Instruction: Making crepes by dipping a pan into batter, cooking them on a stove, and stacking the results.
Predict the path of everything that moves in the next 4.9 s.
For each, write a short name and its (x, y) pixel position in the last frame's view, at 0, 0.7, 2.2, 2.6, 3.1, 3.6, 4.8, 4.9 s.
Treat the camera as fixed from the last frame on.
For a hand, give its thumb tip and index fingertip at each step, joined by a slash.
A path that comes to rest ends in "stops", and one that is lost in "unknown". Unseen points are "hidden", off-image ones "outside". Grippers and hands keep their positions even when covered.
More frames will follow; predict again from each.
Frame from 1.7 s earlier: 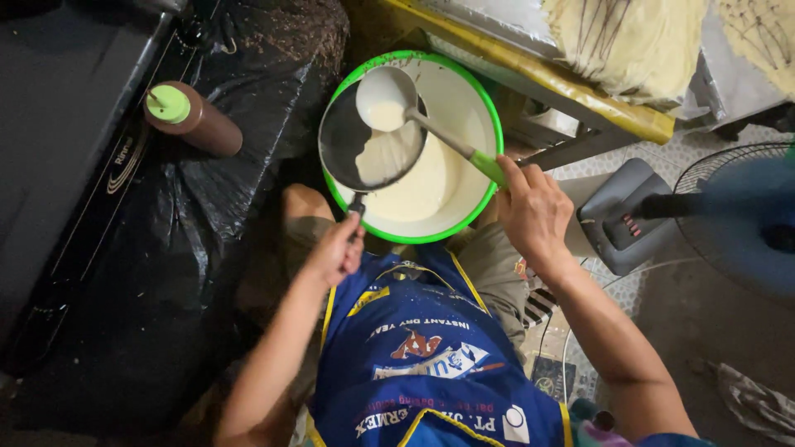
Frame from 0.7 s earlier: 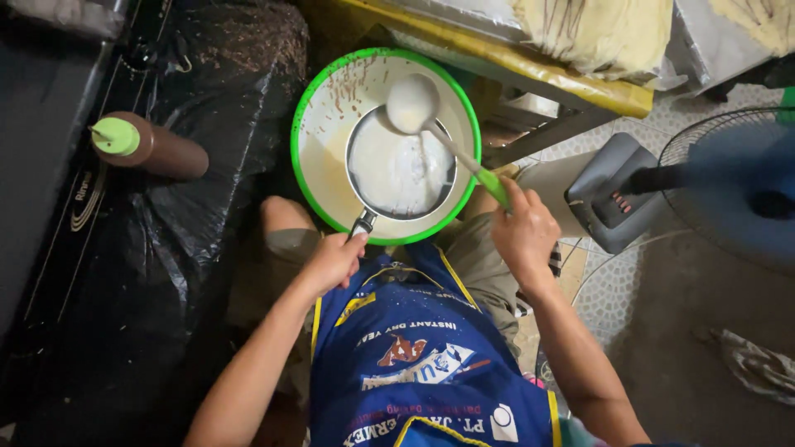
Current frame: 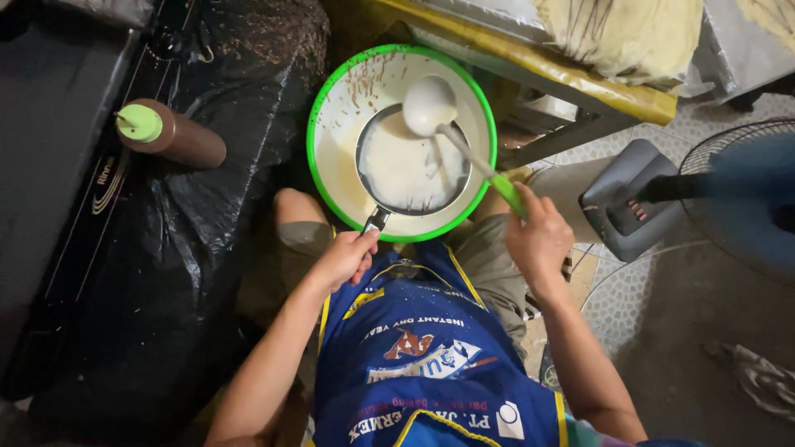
crepe pan with black labelled handle: (412, 160) (395, 153) (331, 133) outside outside (45, 111) stops
ladle with green handle: (470, 154) (472, 158) (452, 227) stops
purple spatula: hidden hidden outside outside outside outside (339, 74) (409, 51)
left hand: (376, 233)/(374, 252) (359, 230)/(357, 249) (332, 242)/(343, 268) (79, 265)/(121, 280) (82, 250)/(124, 232) (226, 289)/(235, 279) (328, 173)/(310, 135) (326, 174)/(308, 133)
right hand: (512, 211)/(517, 184) (514, 222)/(516, 191) (354, 74)/(339, 62) outside outside (360, 8)/(351, 4) (375, 100)/(359, 100) (427, 98)/(419, 96)

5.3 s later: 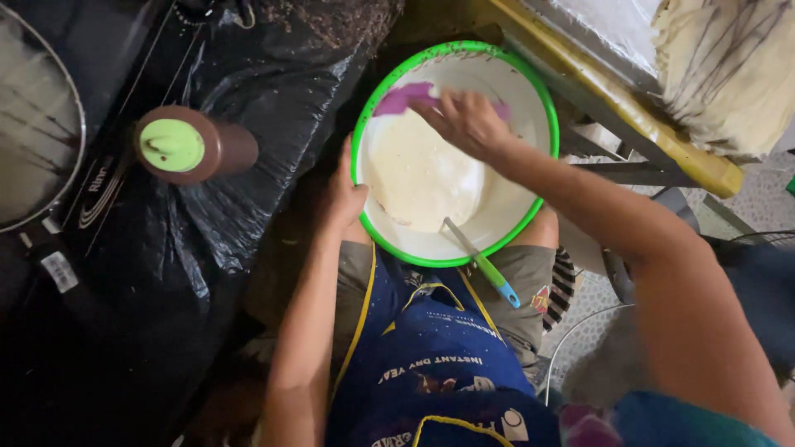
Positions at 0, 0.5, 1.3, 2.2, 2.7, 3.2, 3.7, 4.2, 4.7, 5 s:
purple spatula: (420, 98) (472, 143) (521, 184) (497, 133) (481, 133) (420, 158) (447, 133) (501, 146) (476, 144) (455, 150)
right hand: (456, 101)/(426, 91) (536, 181)/(523, 158) (536, 207)/(533, 183) (497, 166)/(493, 143) (495, 164)/(486, 157) (441, 164)/(416, 159) (464, 169)/(457, 142) (500, 185)/(501, 156) (484, 184)/(483, 153) (467, 179)/(461, 154)

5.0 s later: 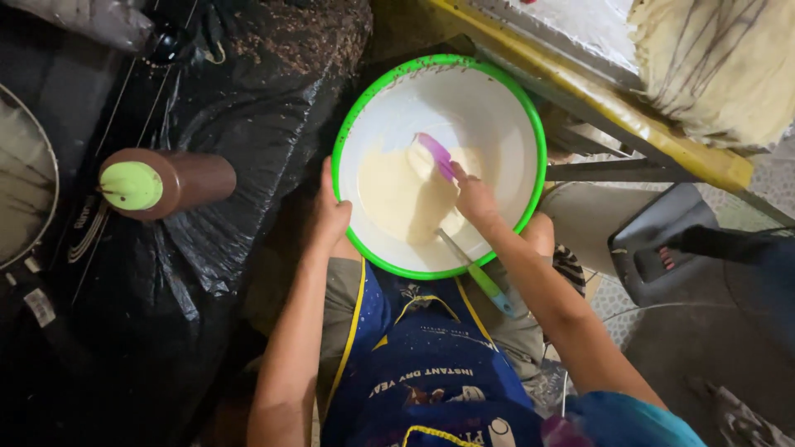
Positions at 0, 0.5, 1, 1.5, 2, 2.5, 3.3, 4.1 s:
purple spatula: (441, 159) (484, 147) (457, 140) (423, 171) (463, 195) (514, 208) (522, 189) (475, 184)
white batter basin with green rim: (439, 166) (437, 168) (438, 165) (439, 165) (436, 158) (443, 172) (440, 161) (439, 190)
left hand: (340, 205)/(326, 158) (341, 206)/(328, 162) (345, 201)/(331, 159) (343, 204)/(327, 158) (345, 220)/(327, 187) (348, 211)/(332, 181) (343, 211)/(323, 179) (452, 290)/(445, 297)
right hand: (459, 186)/(451, 161) (486, 185)/(488, 158) (484, 165)/(464, 143) (461, 194)/(435, 176) (489, 220)/(485, 206) (530, 200)/(534, 197) (535, 183)/(540, 187) (493, 203)/(492, 193)

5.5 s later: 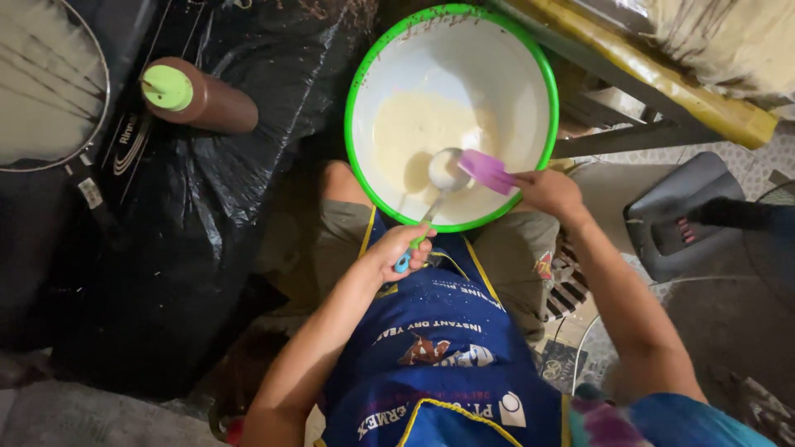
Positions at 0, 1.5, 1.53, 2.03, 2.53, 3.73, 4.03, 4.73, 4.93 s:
crepe pan with black labelled handle: (40, 79) (40, 79) (40, 79) (10, 63) outside hidden hidden hidden outside
ladle with green handle: (431, 214) (423, 223) (421, 223) (412, 221) stops
purple spatula: (493, 174) outside stops
left hand: (428, 225)/(435, 232) (434, 246)/(423, 240) (432, 246)/(420, 237) (100, 180)/(133, 187) (5, 0)/(50, 32) unknown
right hand: (514, 179)/(512, 176) outside outside (340, 47)/(354, 60) (543, 150)/(502, 127) (696, 131)/(741, 100) (705, 129)/(764, 88) (415, 174)/(370, 213) (303, 120)/(309, 125)

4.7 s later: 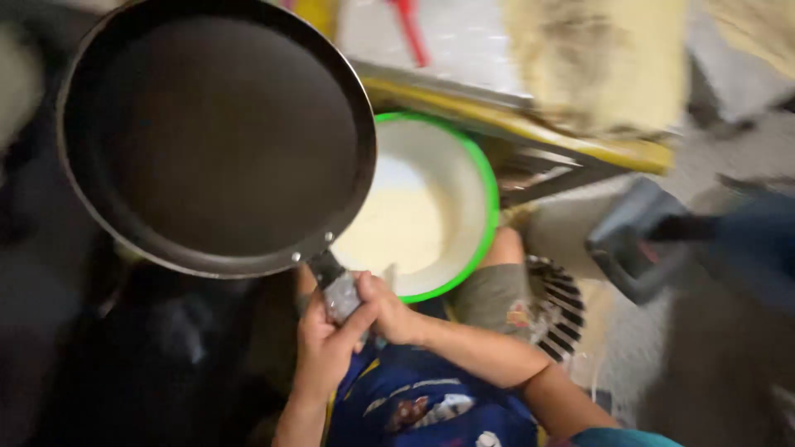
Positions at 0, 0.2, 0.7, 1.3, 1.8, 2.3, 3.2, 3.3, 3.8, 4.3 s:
crepe pan with wrapped handle: (217, 134) outside (176, 337) (366, 255) (320, 247) (21, 362) (325, 256) (328, 250) (349, 224) (320, 212)
ladle with green handle: (390, 276) (390, 276) (390, 276) (390, 276) (390, 276) (390, 276) (444, 239) (452, 233) (457, 244) (419, 199)
chocolate sauce squeeze bottle with green cap: (179, 235) (179, 235) (252, 202) (447, 247) (423, 279) (319, 267) (157, 249) stops
left hand: (373, 304)/(360, 281) (232, 433)/(212, 419) (272, 422)/(267, 430) (379, 346)/(372, 352) (345, 345)/(342, 356) (224, 439)/(216, 442) (333, 351)/(324, 368) (327, 340)/(319, 355) (340, 293)/(333, 302) (326, 277)/(334, 294)
right hand: (364, 276)/(336, 313) (269, 243)/(276, 243) (225, 217)/(244, 155) (446, 267)/(450, 230) (405, 297)/(421, 248) (206, 221)/(200, 195) (473, 252)/(473, 254) (488, 246)/(488, 247) (515, 278)/(509, 253) (487, 249)/(473, 221)

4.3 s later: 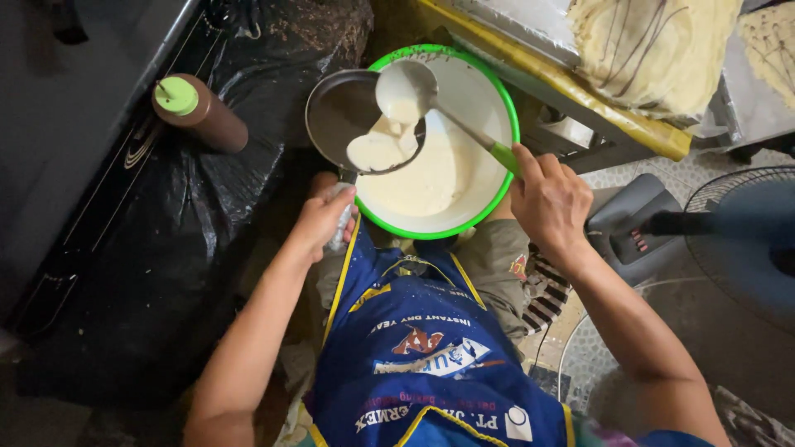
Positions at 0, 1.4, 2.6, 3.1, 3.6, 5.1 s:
crepe pan with wrapped handle: (363, 122) (441, 150) (429, 164) (433, 144) (240, 119) hidden
ladle with green handle: (462, 127) (504, 132) (463, 216) hidden hidden (471, 226)
left hand: (354, 190)/(356, 210) (411, 237)/(404, 248) (367, 226)/(353, 230) (405, 223)/(397, 239) (242, 253)/(243, 254) unknown
right hand: (522, 180)/(516, 147) (541, 200)/(549, 167) (487, 236)/(481, 237) (395, 245)/(381, 221) outside outside

